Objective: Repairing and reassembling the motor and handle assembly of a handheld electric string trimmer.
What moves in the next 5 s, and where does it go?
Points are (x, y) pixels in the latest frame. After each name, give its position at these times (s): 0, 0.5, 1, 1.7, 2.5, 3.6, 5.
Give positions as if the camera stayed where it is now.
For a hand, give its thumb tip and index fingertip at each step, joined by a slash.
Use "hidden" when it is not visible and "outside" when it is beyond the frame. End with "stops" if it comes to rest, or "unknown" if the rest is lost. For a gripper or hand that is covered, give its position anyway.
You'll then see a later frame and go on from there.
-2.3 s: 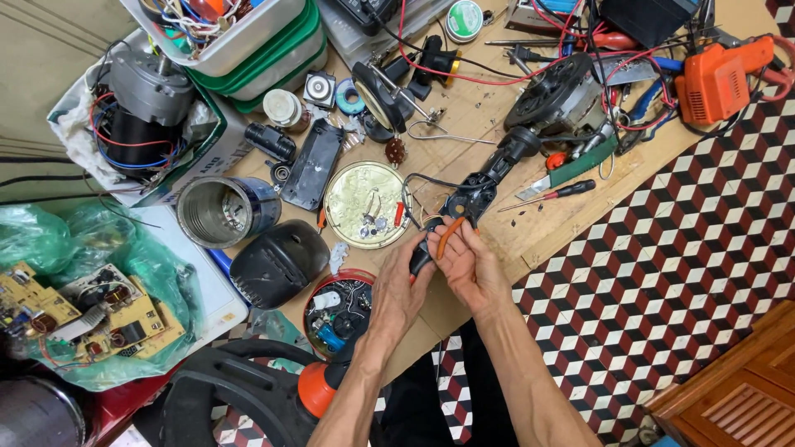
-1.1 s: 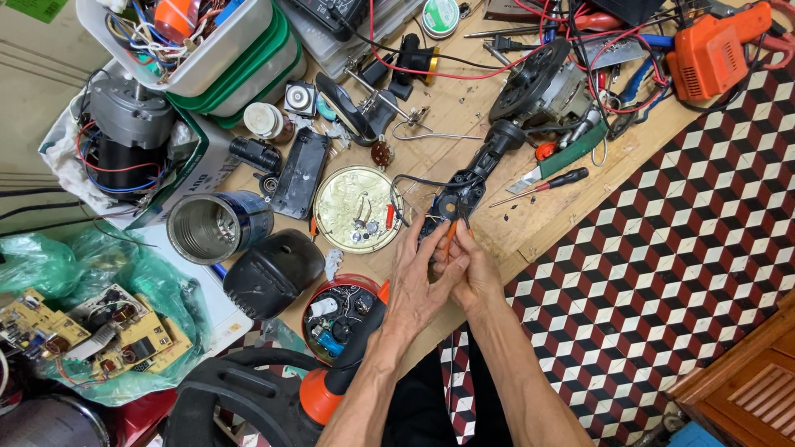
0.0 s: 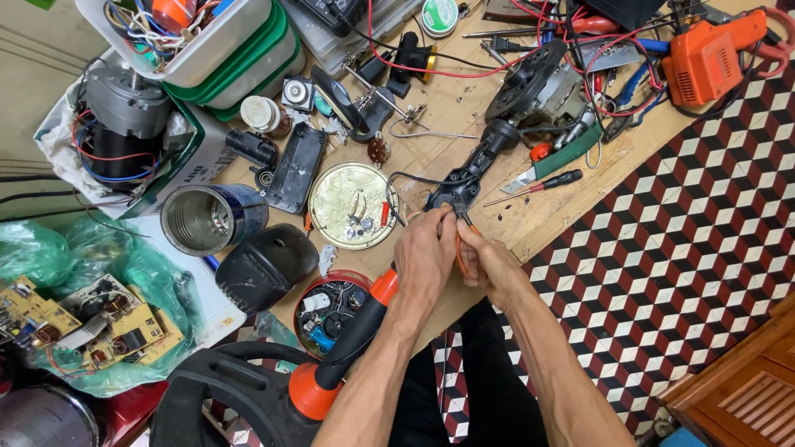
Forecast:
orange-handled cutting pliers: (465, 242) (461, 243) (456, 240) (455, 241) (460, 240) (452, 243) (447, 239)
right hand: (464, 222)/(461, 249) (456, 233)/(445, 254) (468, 224)/(444, 236) (461, 227)/(445, 234) (466, 223)/(458, 234) (452, 229)/(440, 237) (461, 215)/(444, 239)

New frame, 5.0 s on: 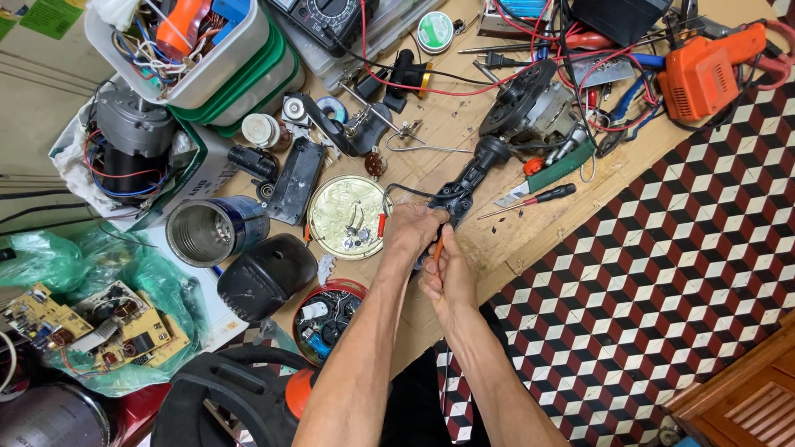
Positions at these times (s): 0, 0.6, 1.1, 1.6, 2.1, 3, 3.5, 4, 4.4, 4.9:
orange-handled cutting pliers: (440, 248) (437, 255) (445, 253) (442, 243) (501, 245) (410, 125) stops
green utility knife: (553, 173) (553, 173) (553, 173) (553, 173) (553, 173) (553, 173) (553, 173) (520, 205) (516, 225) (487, 229)
black trimmer cable with thin wire ends: (394, 186) (392, 185) (392, 185) (392, 185) (393, 180) (381, 193) (375, 205) stops
left hand: (443, 214)/(437, 226) (441, 213)/(439, 224) (443, 214)/(443, 225) (443, 210)/(442, 223) (445, 209)/(437, 200) (434, 212)/(435, 211) (383, 277)/(377, 266) (443, 270)/(413, 244) (431, 281)/(408, 242) (440, 270)/(410, 247)
right hand: (452, 226)/(435, 249) (449, 228)/(435, 246) (445, 234)/(443, 255) (445, 228)/(437, 248) (503, 232)/(495, 266) (472, 155)/(476, 142) (566, 190)/(542, 169) (557, 196)/(539, 177) (539, 239)/(522, 225) (503, 224)/(493, 223)

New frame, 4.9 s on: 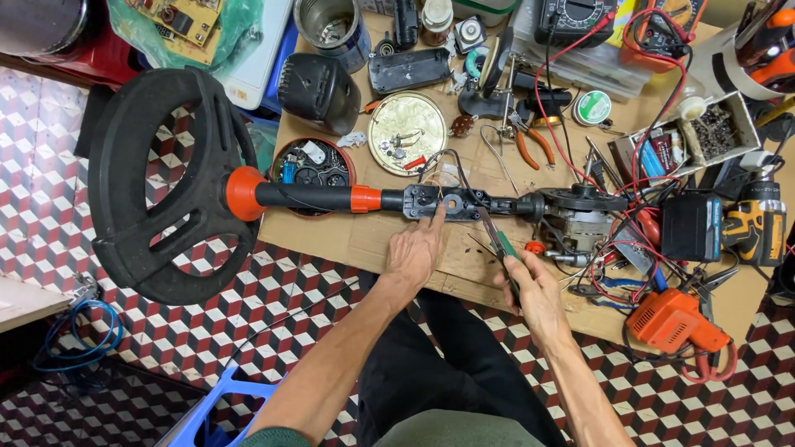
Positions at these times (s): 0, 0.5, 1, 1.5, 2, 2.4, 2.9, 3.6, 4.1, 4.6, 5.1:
green utility knife: (503, 248) (507, 233) (476, 269) (439, 225) (427, 216) (425, 217) (428, 217) (426, 220) (438, 218) stops
black trimmer cable with thin wire ends: (450, 151) (450, 151) (460, 159) (467, 159) (464, 157) stops
left hand: (435, 238)/(438, 203) (461, 222)/(456, 218) (464, 211)/(461, 193) (470, 201)/(471, 195) (463, 200)/(467, 189) (466, 201)/(467, 192) (464, 202)/(465, 191) (463, 205)/(464, 191) (469, 203)/(461, 194) (471, 201)/(460, 194) (474, 206)/(452, 192)
right hand: (511, 259)/(503, 253) (519, 239)/(510, 227) (462, 264)/(469, 261) (452, 213)/(477, 225) (443, 204)/(466, 215) (439, 205)/(466, 221) (439, 208)/(464, 224) (437, 211)/(462, 217) (443, 208)/(459, 217) (443, 207)/(458, 216) (452, 211)/(454, 214)

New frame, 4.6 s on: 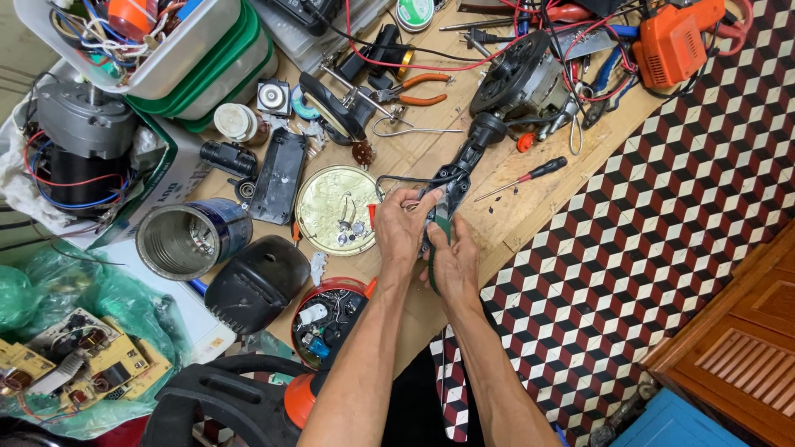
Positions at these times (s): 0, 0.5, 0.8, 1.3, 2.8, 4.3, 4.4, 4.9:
green utility knife: (440, 233) (442, 233) (433, 239) (438, 233) (582, 201) (398, 159) (398, 159) (404, 144)
black trimmer cable with thin wire ends: (385, 178) (383, 179) (383, 177) (383, 174) (363, 209) stops
left hand: (437, 194)/(421, 198) (443, 193)/(415, 205) (430, 180)/(419, 200) (439, 186)/(418, 198) (435, 222)/(397, 217) (392, 246)/(388, 240) (397, 257)/(393, 252) (418, 311)/(426, 311)
right hand: (430, 225)/(441, 211) (438, 218)/(437, 215) (428, 233)/(440, 215) (433, 224)/(435, 216) (591, 230)/(581, 176) (560, 196)/(550, 178) (552, 188)/(540, 171) (442, 153)/(441, 158)

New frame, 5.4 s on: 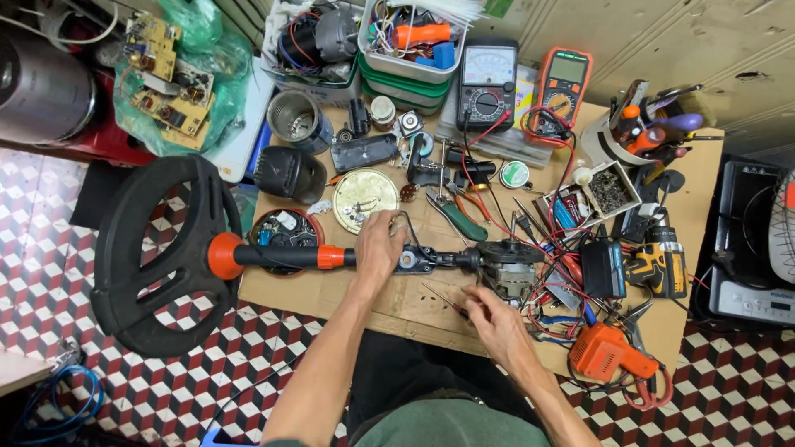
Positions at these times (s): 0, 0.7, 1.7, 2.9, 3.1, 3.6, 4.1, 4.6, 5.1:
small round brown and white rotary switch: (407, 192) (414, 193) (385, 251) (406, 268) (409, 273) (410, 280) (410, 277) (404, 271) (397, 269)
left hand: (402, 228)/(396, 212) (421, 205)/(405, 185) (386, 268)/(384, 236) (394, 272)/(409, 270) (392, 282)/(413, 264) (395, 294)/(417, 275) (397, 295)/(418, 271) (383, 265)/(410, 279) (377, 255)/(404, 276)
right hand: (471, 303)/(469, 287) (479, 367)/(477, 360) (434, 334)/(434, 322) (406, 286)/(412, 281) (410, 290)/(417, 288) (424, 287)/(412, 307) (424, 282)/(410, 300) (426, 285)/(413, 294) (408, 286)/(408, 289)

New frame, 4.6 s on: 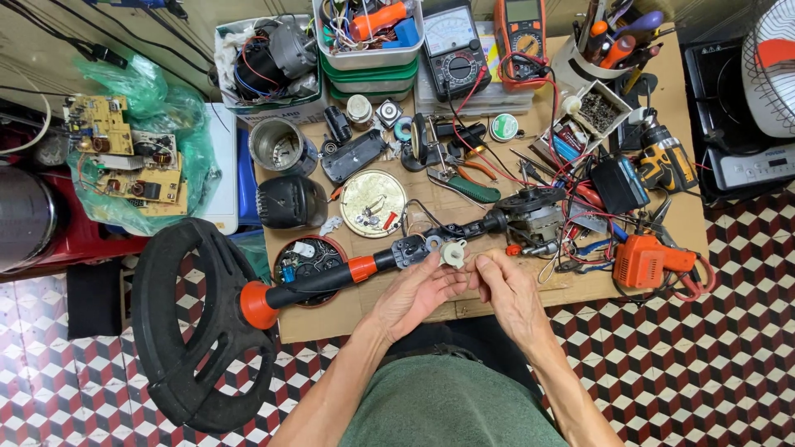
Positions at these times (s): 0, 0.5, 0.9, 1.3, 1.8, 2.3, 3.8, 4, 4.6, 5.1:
small round brown and white rotary switch: (453, 253) (447, 254) (450, 254) (449, 251) (449, 251) (445, 254) (435, 244) stops
left hand: (434, 254)/(461, 259) (423, 247)/(453, 258) (433, 253)/(459, 258) (429, 248)/(455, 252) (428, 245)/(460, 253) (427, 246)/(457, 254) (431, 254)/(438, 229) (433, 253)/(442, 231) (430, 254)/(442, 224) (380, 242)/(380, 231)
right hand: (482, 258)/(469, 272) (466, 265)/(463, 269) (455, 262)/(464, 265) (462, 258)/(473, 264) (502, 264)/(495, 282) (488, 269)/(482, 284) (505, 285)/(490, 292) (501, 283)/(488, 289) (477, 270)/(470, 276) (482, 267)/(476, 277)

